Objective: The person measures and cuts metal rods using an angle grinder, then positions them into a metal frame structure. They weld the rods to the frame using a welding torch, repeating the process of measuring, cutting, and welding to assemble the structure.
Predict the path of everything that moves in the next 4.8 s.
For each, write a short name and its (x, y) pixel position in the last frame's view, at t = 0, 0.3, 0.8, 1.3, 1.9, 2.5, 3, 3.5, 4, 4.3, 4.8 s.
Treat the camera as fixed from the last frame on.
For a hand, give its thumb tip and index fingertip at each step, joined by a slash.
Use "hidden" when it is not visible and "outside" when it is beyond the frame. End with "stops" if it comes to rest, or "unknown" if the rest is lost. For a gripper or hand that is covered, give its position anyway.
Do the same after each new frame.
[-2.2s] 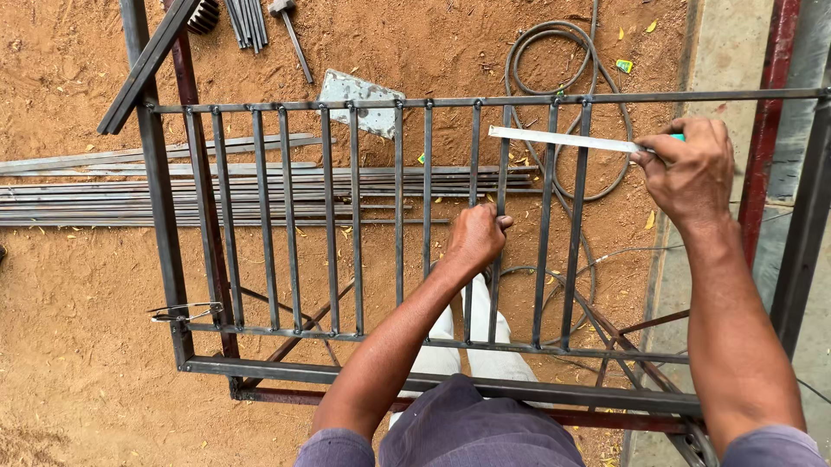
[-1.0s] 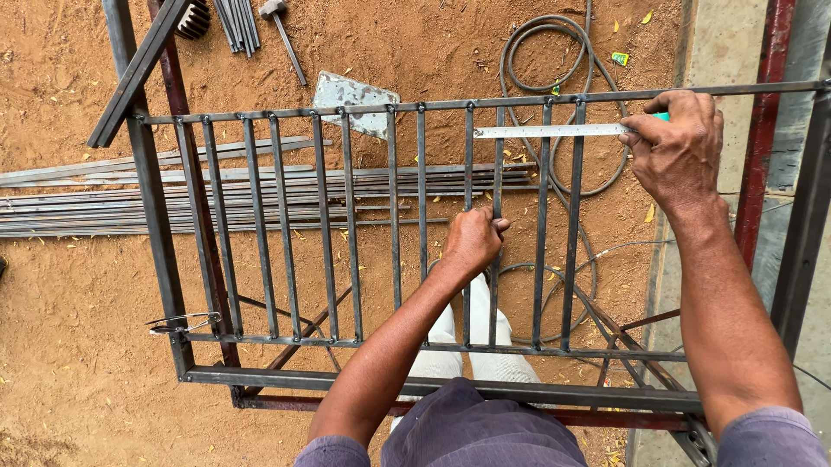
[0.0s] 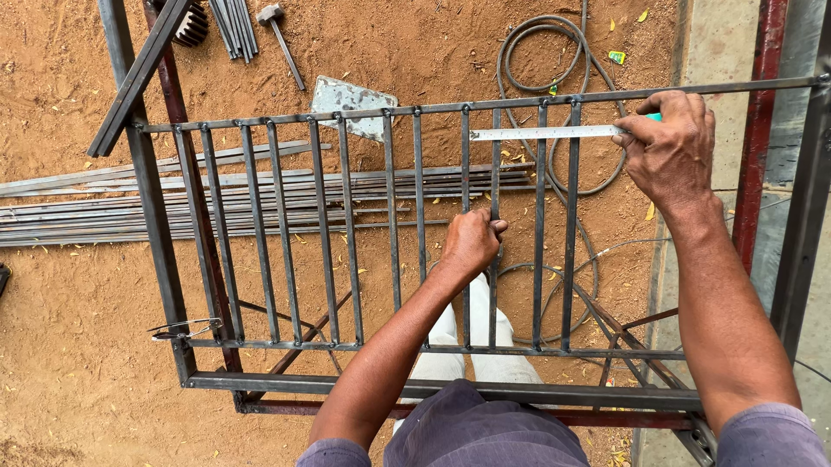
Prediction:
white and green tape measure: (649, 122) (649, 121) (656, 121) (697, 122) (698, 118) (699, 115) (724, 119) (567, 299) (509, 347) (518, 346) (468, 355)
short square steel rod: (495, 223) (495, 222) (497, 222) (497, 222) (499, 219) (499, 217) (501, 219) (494, 227) (445, 286) (381, 315) (298, 306)
left hand: (503, 226)/(493, 231) (503, 226)/(494, 229) (504, 225)/(496, 228) (505, 222)/(494, 228) (506, 217)/(496, 224) (505, 216)/(499, 218) (506, 216)/(497, 221) (507, 212)/(493, 215) (470, 264)/(462, 256) (407, 289)/(402, 283) (329, 274)/(324, 268)
right hand: (620, 135)/(623, 133) (618, 135)/(621, 132) (624, 136)/(627, 132) (661, 133)/(665, 132) (660, 130)/(663, 128) (660, 129)/(664, 125) (690, 116)/(720, 78) (553, 270)/(561, 285) (518, 296)/(508, 304) (529, 294)/(523, 295) (476, 311)/(475, 307)

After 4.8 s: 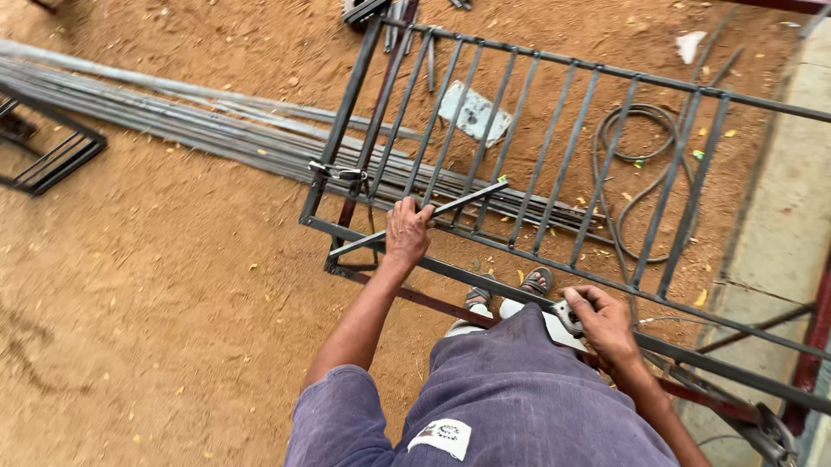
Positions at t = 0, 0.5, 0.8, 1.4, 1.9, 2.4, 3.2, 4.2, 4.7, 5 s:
white and green tape measure: (569, 315) (496, 250) (449, 242) (341, 210) (321, 219) (284, 133) stops
short square steel rod: (418, 219) (373, 136) stops
left hand: (430, 220)/(429, 213) (451, 222)/(447, 218) (466, 253)/(432, 228) (347, 219)/(316, 206) (333, 221)/(288, 215) (531, 308)/(527, 283) (729, 450)/(713, 428) (765, 355)/(745, 347) (820, 461)/(796, 449) outside
right hand: (568, 294)/(562, 295) (497, 250)/(496, 237) (466, 256)/(453, 232) (554, 287)/(550, 273) (529, 310)/(530, 291) (571, 342)/(572, 324) outside/(694, 459) outside unknown

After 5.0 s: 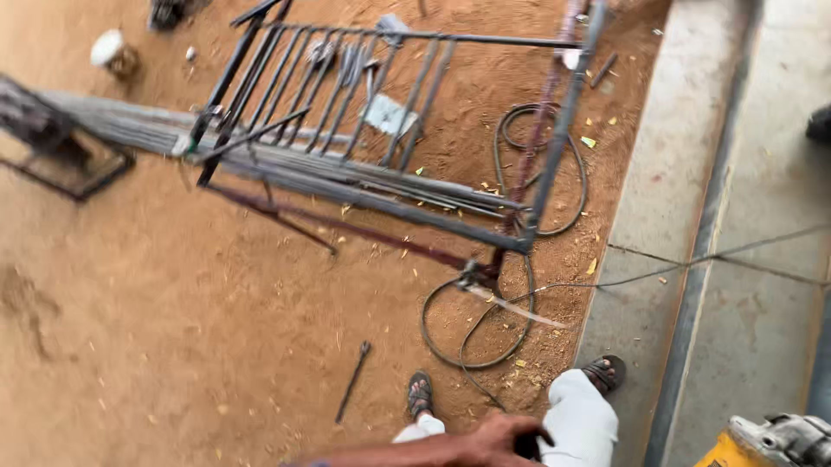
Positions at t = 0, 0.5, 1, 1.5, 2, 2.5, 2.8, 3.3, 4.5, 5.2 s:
yellow angle grinder: (740, 448) (373, 445) (245, 246) (296, 132) (310, 137) (318, 136) (317, 138) (319, 137) (341, 79) outside
left hand: outside/(546, 442) outside/(449, 426) (289, 321)/(308, 267) (332, 245)/(345, 227) (322, 281)/(325, 283) (322, 295)/(328, 300) (324, 296)/(331, 301) (328, 297)/(335, 304) (333, 312)/(340, 314) (310, 323)/(309, 327)
right hand: (769, 402)/(755, 392) (516, 418)/(501, 367) (295, 228)/(311, 204) (323, 139)/(337, 129) (357, 157)/(363, 132) (357, 155)/(364, 133) (354, 155)/(361, 131) (354, 154)/(359, 129) (360, 100)/(364, 76) outside

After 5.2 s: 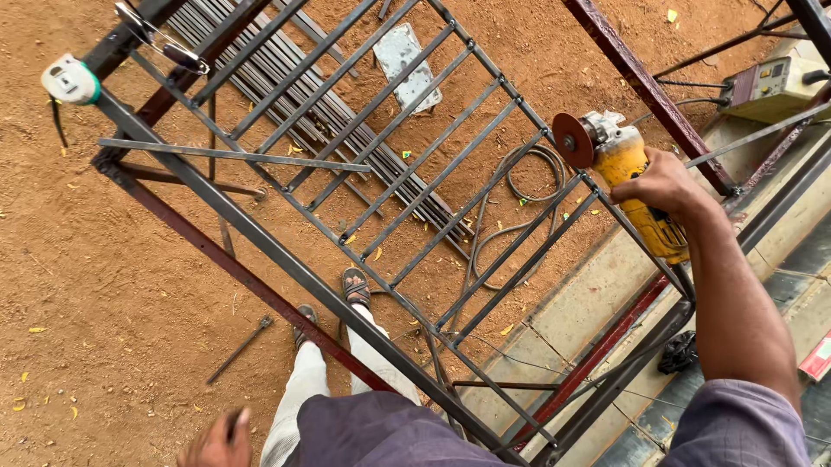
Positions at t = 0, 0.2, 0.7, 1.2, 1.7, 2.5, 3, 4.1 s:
short square steel rod: (467, 210) (467, 210) (470, 208) (471, 207) (472, 209) (463, 216) (451, 229) (489, 262)
yellow angle grinder: (632, 179) (630, 169) (630, 165) (633, 162) (632, 167) (630, 324) (590, 388) (528, 460)
left hand: (254, 409)/(242, 404) (370, 305)/(356, 289) (436, 240)/(436, 240) (442, 241)/(439, 243) (438, 240)/(440, 246) (440, 236)/(442, 246) (458, 224)/(444, 247) (481, 263)/(460, 283)
right hand: (619, 197)/(633, 169) (619, 193)/(627, 163) (620, 186)/(625, 158) (622, 182)/(628, 151) (619, 186)/(629, 157) (606, 322)/(622, 303) (574, 384)/(578, 367) (514, 456)/(523, 434)

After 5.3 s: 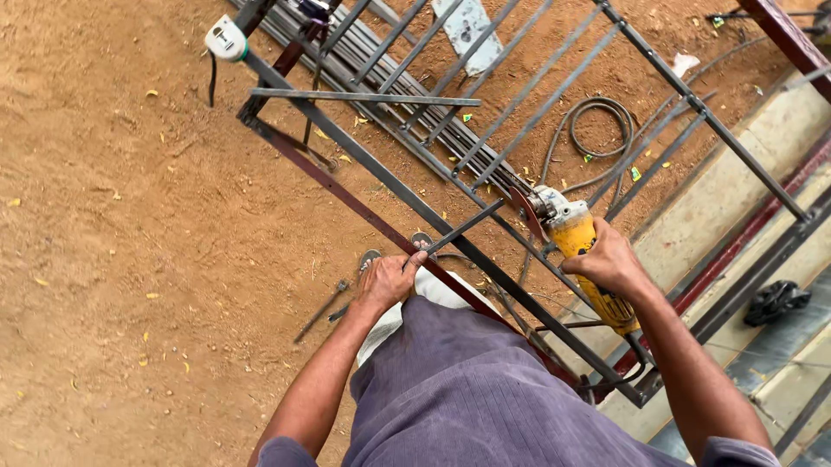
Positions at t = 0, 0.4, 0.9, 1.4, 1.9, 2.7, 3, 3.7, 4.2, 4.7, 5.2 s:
short square steel rod: (422, 254) (419, 256) (420, 257) (365, 211) (407, 238) (407, 239) (405, 238) (425, 140) (429, 146) (434, 170) hidden
yellow angle grinder: (582, 249) (579, 236) (580, 232) (611, 239) (588, 236) (562, 233) (570, 240) (594, 319) (557, 374) (614, 404) outside
left hand: (425, 252)/(404, 277) (426, 254)/(408, 282) (425, 255)/(409, 284) (384, 219)/(371, 207) (413, 229)/(408, 234) (412, 229)/(412, 233) (411, 225)/(410, 233) (428, 153)/(416, 143) (434, 157)/(416, 149) (483, 436)/(530, 441) (454, 444)/(525, 444)
right hand: (566, 265)/(581, 233) (566, 252)/(575, 216) (572, 253)/(576, 211) (589, 252)/(607, 222) (571, 252)/(584, 218) (549, 252)/(563, 216) (554, 255)/(567, 220) (568, 311)/(586, 300) (542, 361)/(560, 346) (566, 374)/(571, 360) (527, 408)/(522, 394)

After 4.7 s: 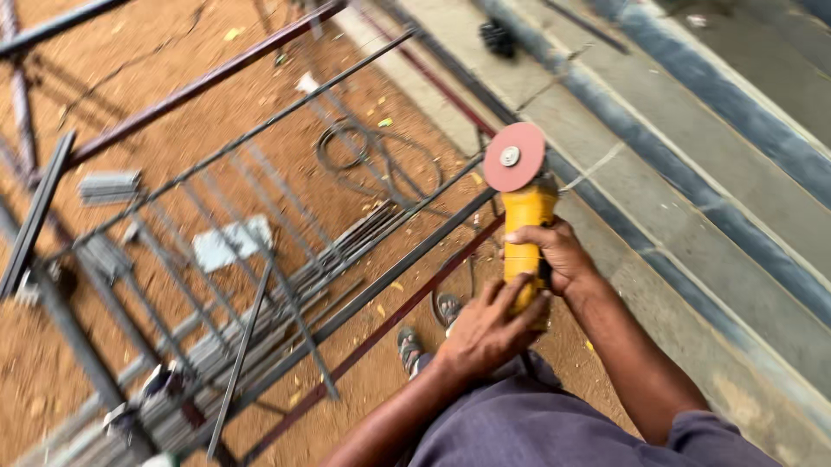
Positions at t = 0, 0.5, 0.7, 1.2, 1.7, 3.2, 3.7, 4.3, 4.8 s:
yellow angle grinder: (526, 223) (589, 264) (587, 258) (561, 276) (553, 297) (523, 158) (527, 135) (554, 151) (554, 151)
left hand: (541, 335)/(551, 298) (546, 361)/(562, 299) (560, 338)/(547, 321) (501, 328)/(486, 319) (486, 334)/(465, 314) (499, 417)/(491, 365) (515, 405)/(497, 351) (509, 408)/(474, 371) (405, 446)/(385, 441)
right hand: (516, 237)/(512, 224) (555, 271)/(545, 268) (559, 270)/(544, 267) (504, 275)/(510, 275) (496, 285)/(495, 285) (507, 192)/(528, 172) (511, 191)/(530, 167) (499, 368)/(499, 363) (528, 349)/(526, 332)

